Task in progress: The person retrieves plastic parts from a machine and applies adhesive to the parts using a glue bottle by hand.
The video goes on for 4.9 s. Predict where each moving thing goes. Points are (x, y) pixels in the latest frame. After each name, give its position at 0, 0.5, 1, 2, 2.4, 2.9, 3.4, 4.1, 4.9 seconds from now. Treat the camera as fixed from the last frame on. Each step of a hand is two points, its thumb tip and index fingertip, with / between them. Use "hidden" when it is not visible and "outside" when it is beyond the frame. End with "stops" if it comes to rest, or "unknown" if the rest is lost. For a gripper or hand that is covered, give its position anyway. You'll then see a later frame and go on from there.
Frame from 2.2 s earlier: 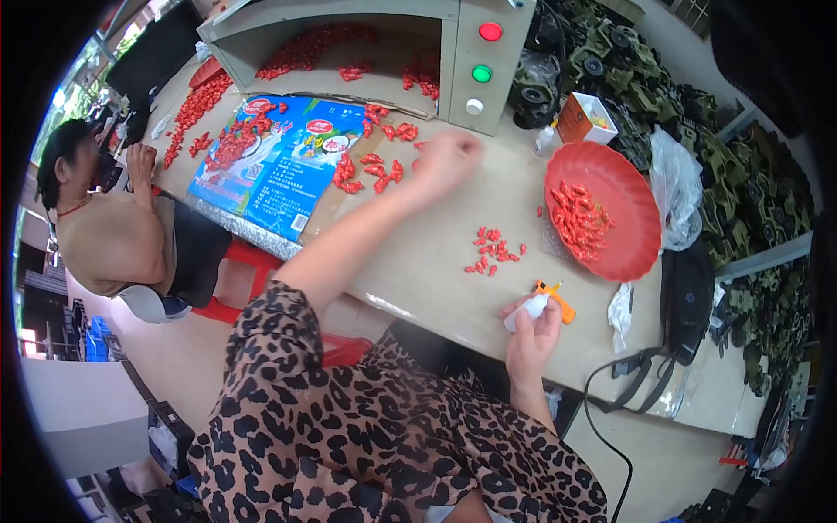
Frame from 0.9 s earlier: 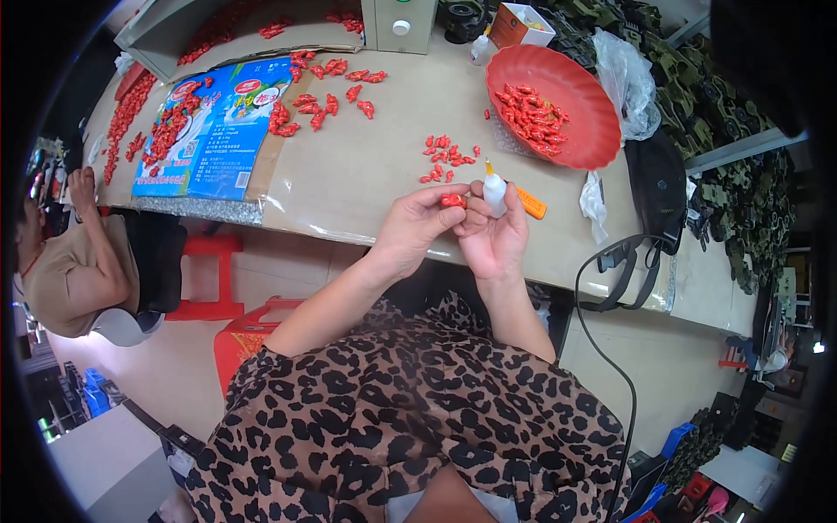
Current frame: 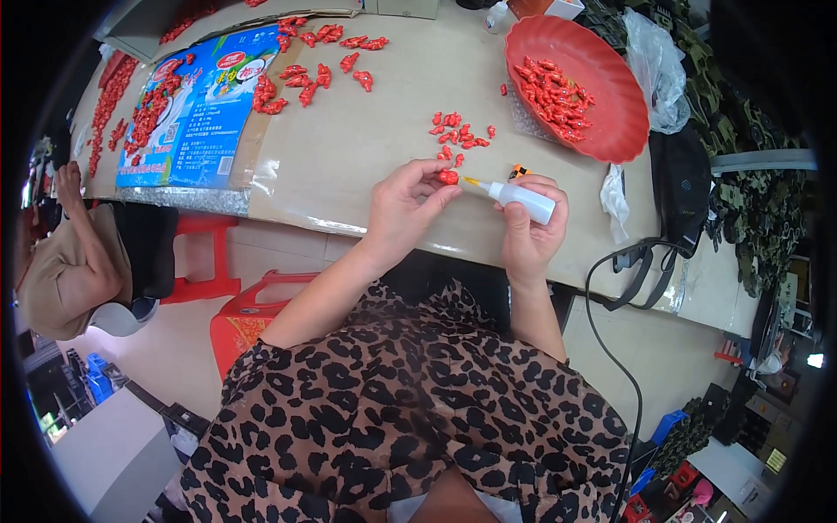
white glue bottle with yellow nozzle: (523, 200) (521, 200) (521, 201) (523, 201) (540, 188) (528, 196) (522, 196) (525, 200) (536, 197)
red plastic figure body: (449, 177) (450, 178) (448, 178) (445, 175) (448, 177) (443, 191) (443, 193) (445, 194) (448, 181)
left hand: (453, 192)/(447, 166) (455, 194)/(449, 167) (454, 193)/(449, 167) (454, 188)/(443, 159) (436, 168)/(452, 172) (435, 169)/(449, 184) (435, 172)/(450, 187) (436, 175)/(449, 186) (441, 185)/(446, 174)
right hand: (514, 203)/(530, 187) (510, 204)/(526, 188) (508, 204)/(526, 188) (514, 201)/(529, 188) (556, 189)/(545, 176) (526, 194)/(531, 184) (520, 196)/(525, 186) (516, 200)/(527, 189) (546, 197)/(539, 186)

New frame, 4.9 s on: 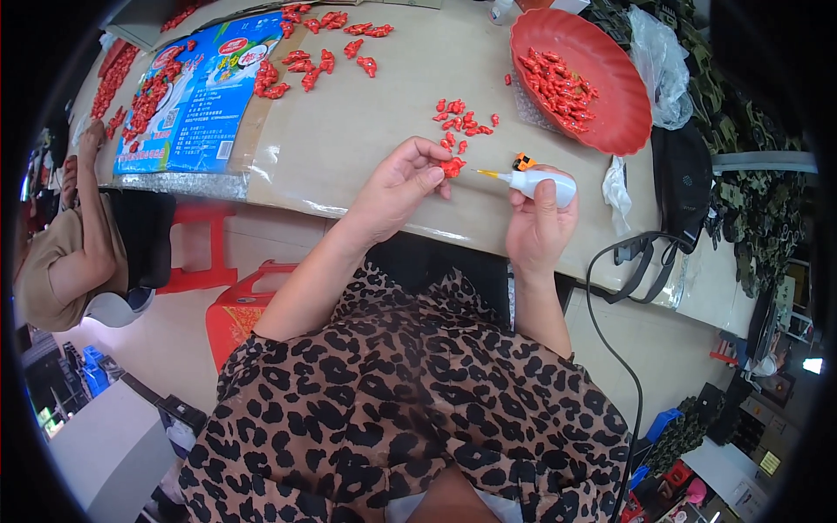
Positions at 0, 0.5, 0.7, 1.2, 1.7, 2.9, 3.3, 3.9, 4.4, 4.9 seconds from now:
white glue bottle with yellow nozzle: (540, 186) (532, 187) (530, 187) (538, 183) (541, 178) (513, 192) (509, 197) (501, 199) (500, 198) (507, 197)
red plastic figure body: (451, 167) (452, 168) (452, 168) (450, 167) (437, 162) (448, 182) (452, 193) (454, 196) (453, 193) (456, 185)
small red plastic limb piece: (462, 148) (462, 148) (462, 148) (462, 148) (462, 148) (472, 183) (467, 198) (462, 198) (460, 197) (463, 187)
left hand: (445, 171)/(449, 160) (447, 173)/(450, 160) (446, 173)/(449, 160) (445, 172)/(450, 157) (420, 154)/(439, 155) (436, 170)/(450, 170) (441, 177)/(456, 182) (443, 181)/(455, 184) (444, 180)/(455, 182) (446, 182)/(453, 177)
right hand: (550, 185)/(543, 175) (533, 183)/(534, 173) (532, 184)/(532, 173) (549, 184)/(544, 168) (553, 183)/(541, 156) (483, 189)/(481, 189) (478, 202)/(479, 203) (477, 201)/(475, 205) (475, 197)/(474, 203) (475, 186)/(474, 188)

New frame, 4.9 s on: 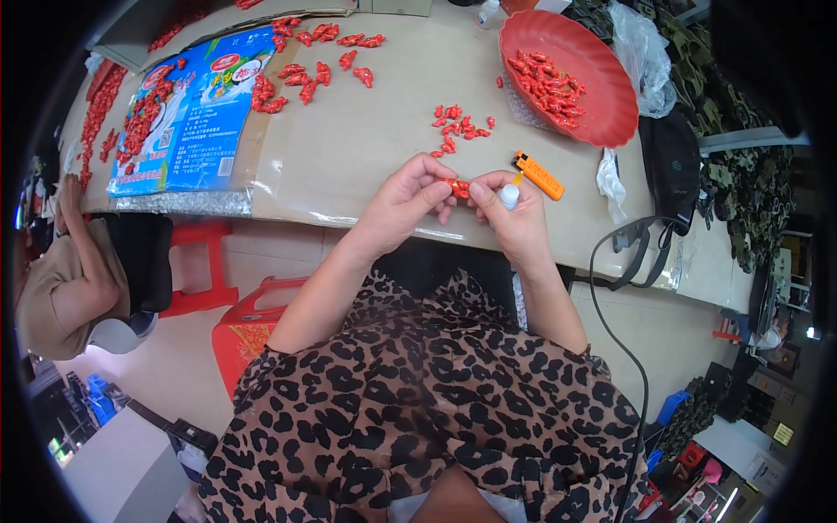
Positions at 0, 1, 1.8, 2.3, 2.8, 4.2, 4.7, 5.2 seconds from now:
white glue bottle with yellow nozzle: (507, 196) (506, 199) (501, 209) stops

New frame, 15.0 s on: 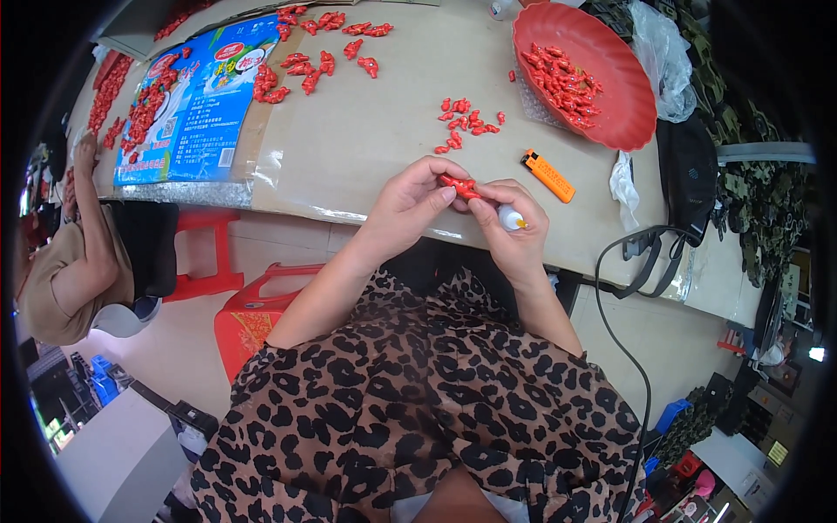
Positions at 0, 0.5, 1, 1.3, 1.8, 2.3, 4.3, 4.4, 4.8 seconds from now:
white glue bottle with yellow nozzle: (510, 218) (515, 215) (512, 215) (518, 209) (526, 192) (519, 194) (540, 170) (540, 171) (527, 189)
left hand: (457, 192)/(466, 176) (458, 187)/(476, 184) (460, 195)/(475, 186) (460, 184)/(475, 176) (560, 95)/(558, 80) outside (458, 171)/(454, 142) (458, 172)/(453, 144) (456, 176)/(449, 157)
right hand: (477, 205)/(479, 192) (481, 199)/(481, 193) (477, 200)/(478, 196) (483, 198)/(487, 188) (513, 197)/(531, 173) (514, 198)/(530, 175) (547, 173)/(544, 156) (544, 174)/(542, 157) (518, 194)/(532, 180)

